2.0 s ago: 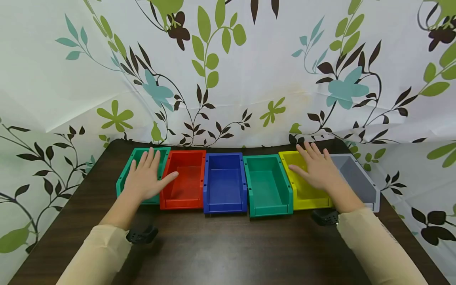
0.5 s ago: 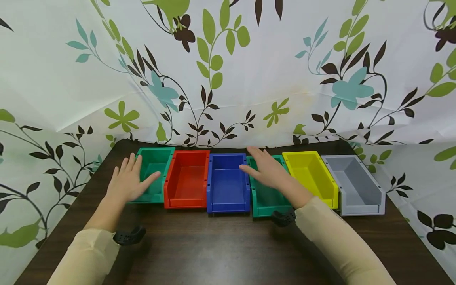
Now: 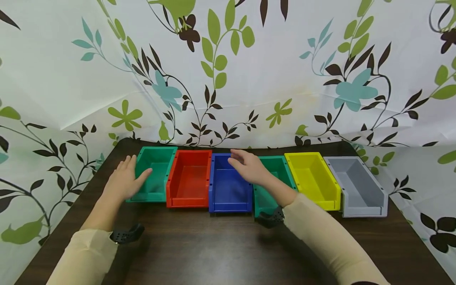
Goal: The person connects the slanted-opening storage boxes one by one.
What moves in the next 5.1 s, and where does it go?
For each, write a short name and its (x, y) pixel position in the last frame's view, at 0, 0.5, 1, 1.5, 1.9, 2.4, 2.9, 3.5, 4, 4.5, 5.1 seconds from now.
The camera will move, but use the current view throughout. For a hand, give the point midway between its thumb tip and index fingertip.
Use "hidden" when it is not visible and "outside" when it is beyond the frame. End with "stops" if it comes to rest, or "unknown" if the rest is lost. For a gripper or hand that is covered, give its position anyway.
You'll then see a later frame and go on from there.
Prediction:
green storage bin: (152, 174) (152, 174) (149, 174) (141, 174) stops
red storage bin: (190, 179) (190, 179) (190, 179) (178, 179) (178, 179) (182, 171) (182, 167) stops
left hand: (137, 163) (128, 166) (125, 168) (114, 169) stops
right hand: (227, 155) (207, 158) (203, 155) (193, 161) (194, 169) (198, 161) (198, 157) (197, 157) (198, 156) (199, 156) (197, 149)

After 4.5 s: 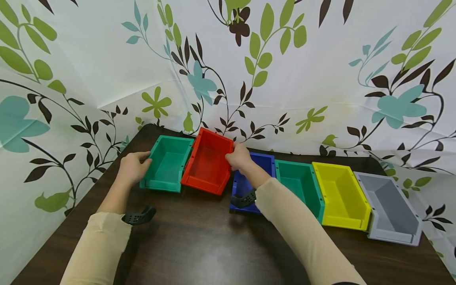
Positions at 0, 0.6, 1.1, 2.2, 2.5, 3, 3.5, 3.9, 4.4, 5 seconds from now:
right hand: (225, 153) (224, 146) (223, 147) (181, 152) (180, 157) (181, 160) (181, 162) unknown

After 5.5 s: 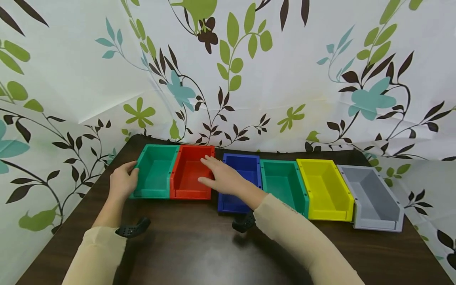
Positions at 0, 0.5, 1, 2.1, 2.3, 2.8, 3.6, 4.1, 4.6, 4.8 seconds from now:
blue storage bin: (240, 184) (240, 184) (240, 184) (233, 181) (230, 179) (229, 179) (232, 176) (232, 171) stops
left hand: (129, 165) (155, 157) (173, 162) (164, 165) stops
right hand: (196, 170) (214, 169) (234, 166) (246, 160) (243, 158) (245, 162) (248, 158) stops

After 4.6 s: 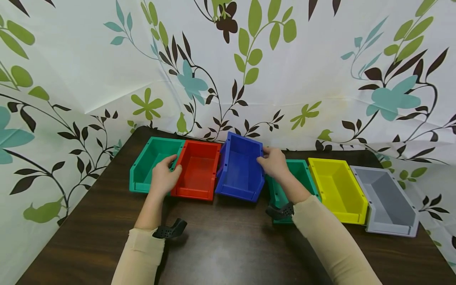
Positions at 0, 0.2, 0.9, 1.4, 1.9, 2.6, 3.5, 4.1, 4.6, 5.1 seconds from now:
right hand: (260, 153) (260, 153) (256, 150) (233, 154) (215, 167) (210, 170) (210, 175) (211, 176) stops

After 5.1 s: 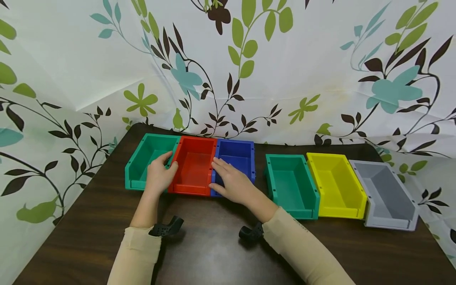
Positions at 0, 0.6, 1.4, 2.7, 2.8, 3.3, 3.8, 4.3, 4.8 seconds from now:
red storage bin: (193, 165) (193, 165) (193, 165) (193, 165) (193, 165) (185, 165) stops
blue storage bin: (234, 169) (235, 169) (235, 170) (236, 170) (236, 170) (226, 171) (225, 171) (228, 171) (229, 171)
green storage bin: (292, 186) (292, 186) (292, 186) (293, 188) (293, 188) (276, 191) (274, 190) (275, 168) (276, 166)
left hand: (169, 157) (169, 157) (186, 155) (212, 167) (212, 167) (202, 165) (200, 165) (203, 167) (205, 163)
right hand: (207, 176) (214, 174) (245, 170) (289, 166) (289, 167) (283, 167) (291, 172) (295, 155) (296, 154)

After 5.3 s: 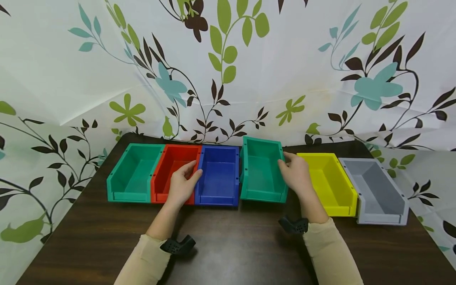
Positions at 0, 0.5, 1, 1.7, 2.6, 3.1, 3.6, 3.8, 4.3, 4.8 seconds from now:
right hand: (282, 156) (274, 153) (254, 166) (237, 175) (236, 178) (235, 180) (235, 181) (235, 183) (235, 183) (249, 175)

